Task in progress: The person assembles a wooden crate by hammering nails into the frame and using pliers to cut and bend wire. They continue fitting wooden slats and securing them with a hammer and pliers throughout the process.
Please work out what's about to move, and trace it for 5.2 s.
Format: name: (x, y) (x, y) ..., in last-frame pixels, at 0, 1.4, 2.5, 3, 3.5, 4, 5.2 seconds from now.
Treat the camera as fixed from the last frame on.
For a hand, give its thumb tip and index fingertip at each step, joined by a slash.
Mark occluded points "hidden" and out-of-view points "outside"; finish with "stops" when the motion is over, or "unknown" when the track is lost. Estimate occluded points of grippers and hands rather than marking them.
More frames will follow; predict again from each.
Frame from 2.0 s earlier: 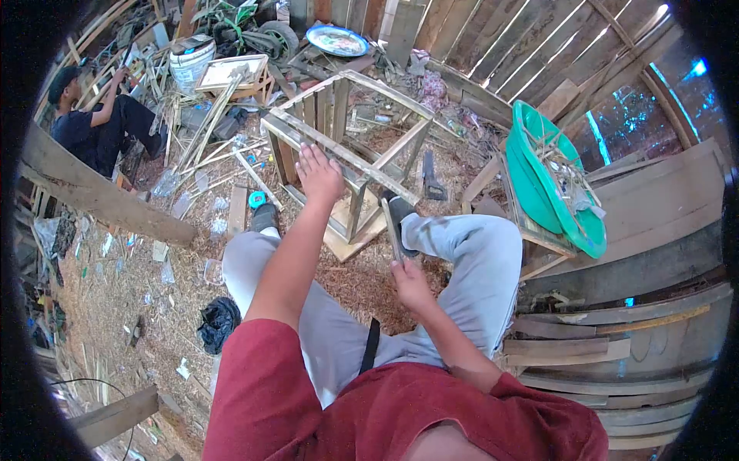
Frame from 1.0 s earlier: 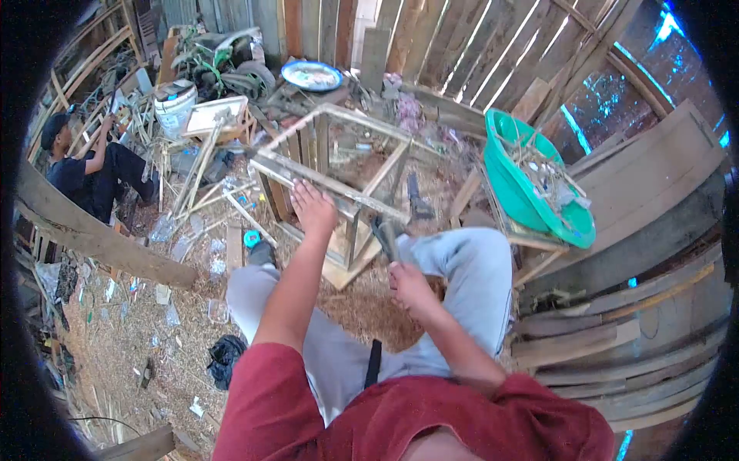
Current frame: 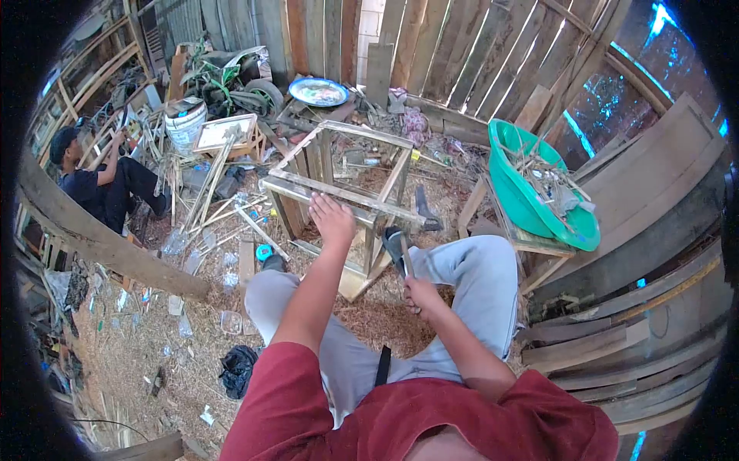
wooden crate frame: (339, 190) (344, 190) (349, 197) (348, 195) (349, 197) (349, 195) (346, 206)
wooden-handled hammer: (408, 265) (399, 287) (433, 268) (417, 254) (425, 265) (476, 214) (357, 340)
left hand: (341, 203)/(319, 191) (359, 200)/(345, 205) (381, 173)/(374, 180) (384, 177)/(372, 190) (382, 176)/(372, 189) (381, 180)/(370, 193) (351, 242)/(352, 224)
right hand: (405, 276)/(405, 285) (399, 289)/(394, 297) (444, 294)/(434, 304) (427, 272)/(424, 282) (432, 276)/(434, 280) (454, 244)/(446, 254) (391, 325)/(394, 320)

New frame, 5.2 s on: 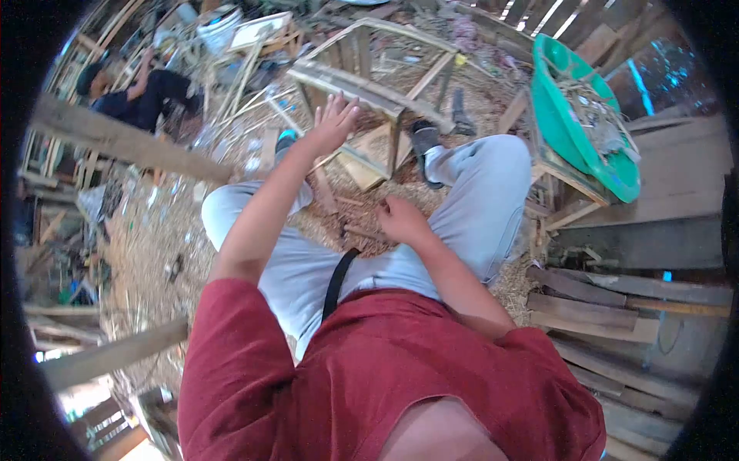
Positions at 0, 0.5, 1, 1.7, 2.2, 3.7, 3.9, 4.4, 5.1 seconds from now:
green and yellow pliers: hidden (254, 232) (270, 229) (290, 212) (393, 143) (389, 99) (393, 95) (392, 99) (378, 98)
left hand: (351, 118)/(357, 102) (187, 178)/(202, 178) (196, 207)/(199, 204) (212, 204)/(213, 202) (259, 198)/(264, 180) (387, 68)/(380, 78) stops
right hand: (377, 211)/(385, 208) (297, 215)/(305, 216) (283, 238)/(286, 236) (297, 223)/(305, 217) (393, 157)/(397, 163) (399, 118)/(393, 115) (400, 120)/(395, 113) (409, 128)/(413, 114) (385, 124)/(400, 112)

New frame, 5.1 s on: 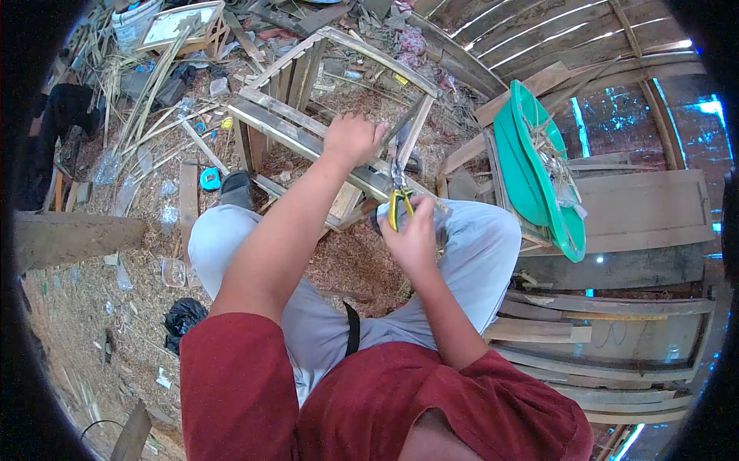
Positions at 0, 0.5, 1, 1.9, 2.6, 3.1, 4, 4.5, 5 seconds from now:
wooden crate frame: (333, 120) (331, 121) (334, 118) (336, 117) (332, 127) (335, 116) (339, 102) (340, 107) (337, 109)
green and yellow pliers: (398, 198) (396, 201) (405, 193) (408, 189) (409, 196) (416, 193) (408, 183) stops
left hand: (385, 126)/(367, 132) (385, 126)/(364, 137) (383, 123)/(364, 140) (384, 120)/(364, 136) (378, 120)/(360, 131) (383, 128)/(363, 140) (380, 130)/(354, 136) (377, 132)/(347, 140) (370, 130)/(347, 143)
right hand: (388, 217)/(410, 206) (382, 212)/(371, 213) (414, 196)/(398, 206) (386, 203)/(393, 211) (382, 201)/(386, 213) (418, 190)/(399, 206) (413, 185)/(395, 193) (400, 184)/(409, 200) (395, 186)/(406, 199)

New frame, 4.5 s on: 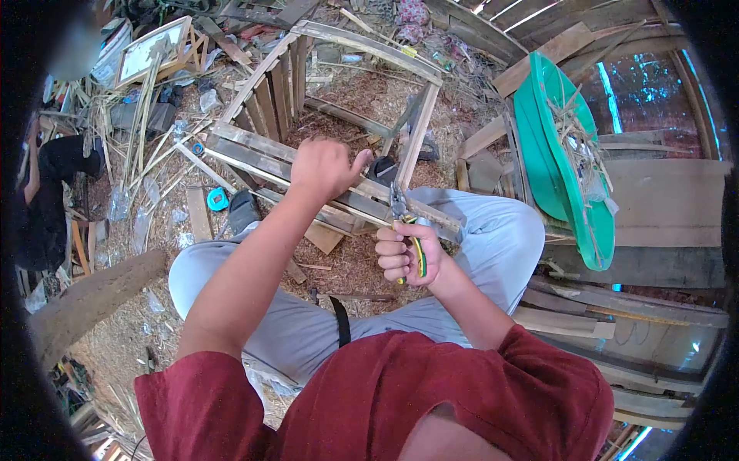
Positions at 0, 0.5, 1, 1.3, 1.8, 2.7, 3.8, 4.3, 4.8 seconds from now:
wooden crate frame: (326, 122) (321, 126) (321, 128) (319, 131) (318, 142) (326, 146) (343, 176) (343, 176) (339, 167)
green and yellow pliers: (405, 228) (400, 231) (400, 232) (401, 228) (405, 217) (397, 274) (315, 259) (328, 286) (328, 286)
left hand: (367, 155)/(336, 167) (359, 153)/(337, 167) (358, 151)/(339, 167) (358, 148)/(339, 163) (360, 151)/(343, 160) (367, 142)/(345, 146) (257, 197)/(248, 170) (380, 241)/(355, 211) (368, 211)/(349, 204)
right hand: (396, 224)/(408, 240) (390, 227)/(403, 241) (383, 228)/(396, 240) (381, 231)/(391, 238) (401, 234)/(417, 237) (402, 283)/(415, 270) (316, 274)/(330, 258) (418, 232)/(406, 218) (404, 151)/(395, 160)

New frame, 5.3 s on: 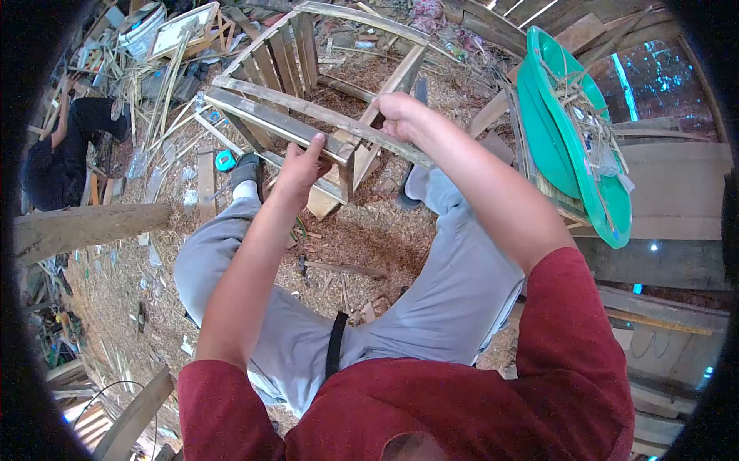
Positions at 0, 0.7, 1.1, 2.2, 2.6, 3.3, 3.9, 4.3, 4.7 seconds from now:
wooden crate frame: (318, 98) (335, 119) (340, 118) (340, 127) (320, 124) (320, 120) (323, 115) (335, 107) (336, 104)
wooden-handled hammer: (337, 269) (337, 269) (337, 269) (337, 269) (328, 267) (372, 224) (377, 78) (318, 104) (322, 92)
left hand: (321, 134)/(321, 142) (266, 145)/(277, 148) (263, 141)/(254, 139) (301, 172)/(309, 123) (292, 169)/(300, 123) (269, 177)/(242, 113) (243, 129)/(282, 126) (272, 164)/(288, 159) (299, 170)/(315, 178)
right hand: (370, 105)/(371, 103) (337, 132)/(332, 144) (339, 130)/(337, 143) (393, 201)/(397, 194) (343, 274)/(344, 264) (403, 235)/(402, 226) (406, 113)/(416, 105) (338, 122)/(355, 113) (339, 119)/(356, 110)

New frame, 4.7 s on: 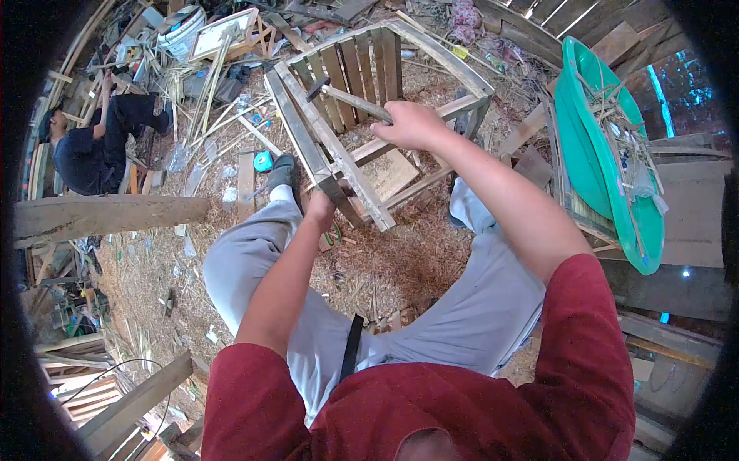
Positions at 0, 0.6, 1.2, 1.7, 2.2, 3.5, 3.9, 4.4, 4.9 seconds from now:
wooden crate frame: (373, 115) (377, 94) (291, 89) (315, 115) (307, 126) (301, 152) stops
wooden-handled hammer: (358, 104) (391, 7) (411, 35) (431, 67) (487, 111) (460, 240) (433, 235) (403, 240) (416, 240)
left hand: (336, 177)/(352, 186) (270, 90)/(292, 108) (299, 21)/(277, 46) (350, 89)/(335, 100) (344, 122)/(331, 133) (349, 157)/(347, 165) stops
right hand: (376, 130)/(393, 122) (383, 49)/(396, 54) (377, 60)/(374, 73) (409, 82)/(416, 94) (464, 120)/(453, 140) (492, 193)/(480, 235) (461, 206)/(458, 231) (441, 216)/(447, 233) (458, 214)/(457, 244)

